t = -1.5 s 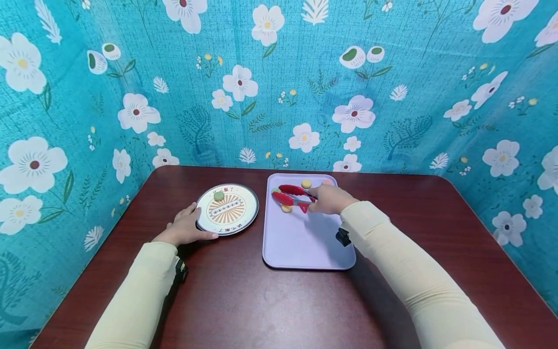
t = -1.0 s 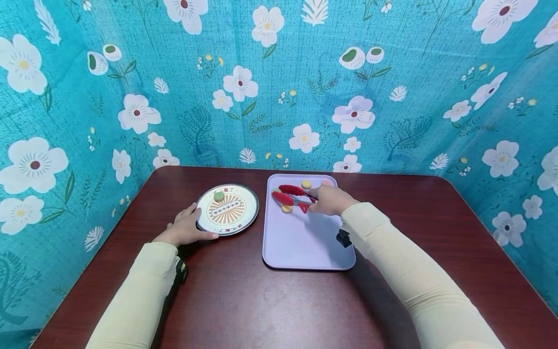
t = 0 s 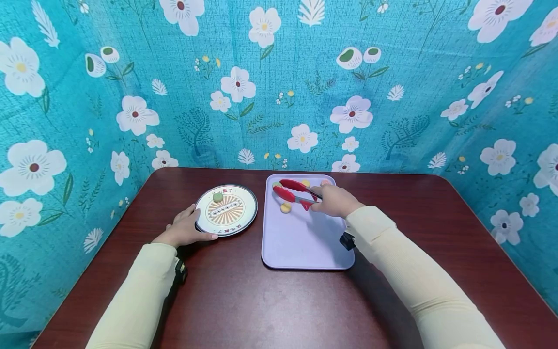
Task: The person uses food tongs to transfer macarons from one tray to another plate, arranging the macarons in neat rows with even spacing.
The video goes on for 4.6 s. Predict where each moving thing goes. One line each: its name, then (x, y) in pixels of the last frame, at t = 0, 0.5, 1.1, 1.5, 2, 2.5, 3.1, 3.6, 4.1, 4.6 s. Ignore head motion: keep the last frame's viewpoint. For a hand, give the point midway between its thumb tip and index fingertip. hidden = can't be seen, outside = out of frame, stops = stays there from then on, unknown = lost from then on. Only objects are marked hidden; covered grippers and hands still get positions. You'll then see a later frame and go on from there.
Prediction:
red-tipped food tongs: (300, 195) (301, 194) (301, 193) (300, 195) (297, 199) (294, 200) (290, 201) (286, 202) (283, 204) (277, 205)
green macaron: (278, 185) (277, 183) (276, 182) (274, 183) (269, 186) (265, 188) (262, 189) (258, 192) (254, 193) (249, 195)
right hand: (315, 201) (317, 200) (316, 199) (314, 201) (310, 204) (307, 206) (304, 207) (300, 208) (295, 210) (290, 210)

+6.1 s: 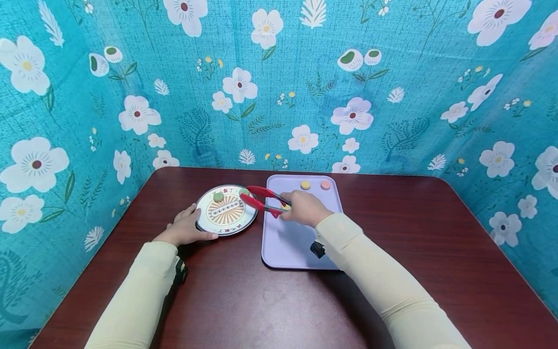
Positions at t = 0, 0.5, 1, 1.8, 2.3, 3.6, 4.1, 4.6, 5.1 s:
red-tipped food tongs: (271, 202) (269, 201) (266, 199) (262, 201) stops
right hand: (285, 207) (282, 206) (280, 205) (276, 206) (272, 207) stops

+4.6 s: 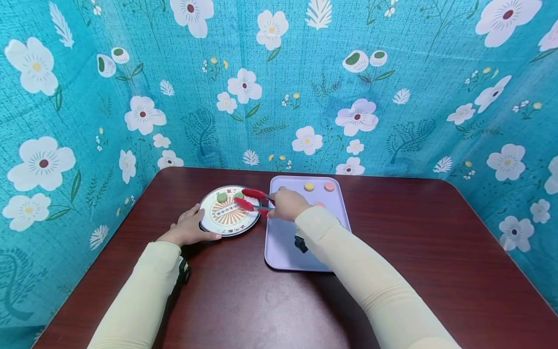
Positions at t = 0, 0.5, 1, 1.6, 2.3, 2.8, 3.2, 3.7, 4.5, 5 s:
red-tipped food tongs: (262, 203) (263, 204) (262, 203) (266, 202) (278, 204) (286, 208) (290, 210) (296, 212) (308, 214) (311, 218)
right hand: (274, 211) (274, 209) (274, 208) (280, 208) (293, 210) (301, 215) (305, 218) (312, 220) (324, 222) (325, 225)

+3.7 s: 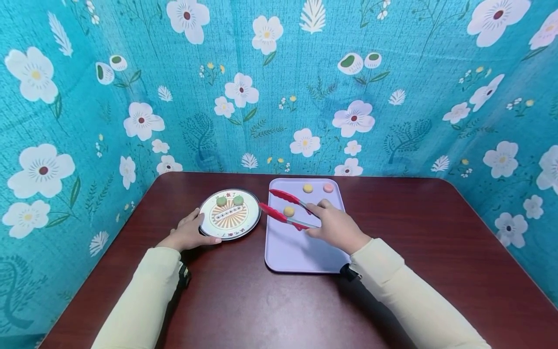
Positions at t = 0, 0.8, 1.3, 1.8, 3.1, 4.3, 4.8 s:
red-tipped food tongs: (295, 213) (306, 216) (309, 219) (311, 221) stops
right hand: (310, 221) (322, 223) (324, 226) (327, 228) (329, 231) stops

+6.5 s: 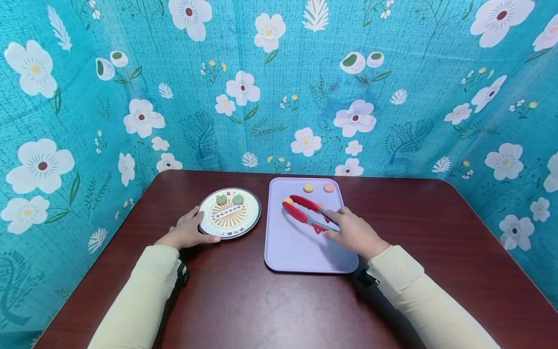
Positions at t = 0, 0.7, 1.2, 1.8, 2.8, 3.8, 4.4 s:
red-tipped food tongs: (314, 215) (309, 210) (304, 208) (299, 207) (287, 208) (273, 211) (266, 213)
yellow macaron: (288, 201) (283, 194) (277, 193) (271, 192) (260, 193) (247, 198) (239, 200)
right hand: (330, 225) (325, 219) (319, 219) (313, 217) (301, 215) (287, 219) (280, 221)

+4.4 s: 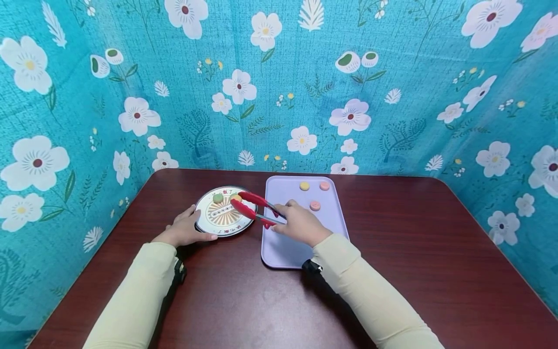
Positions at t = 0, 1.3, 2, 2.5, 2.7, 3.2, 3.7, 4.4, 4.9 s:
red-tipped food tongs: (262, 210) (250, 214) (243, 215) (241, 216) (241, 215) (241, 215) (239, 216) stops
yellow macaron: (236, 198) (223, 201) (217, 205) (217, 207) (216, 207) (218, 207) (215, 209) stops
right hand: (276, 218) (264, 220) (257, 221) (255, 222) (255, 222) (255, 223) (251, 223) stops

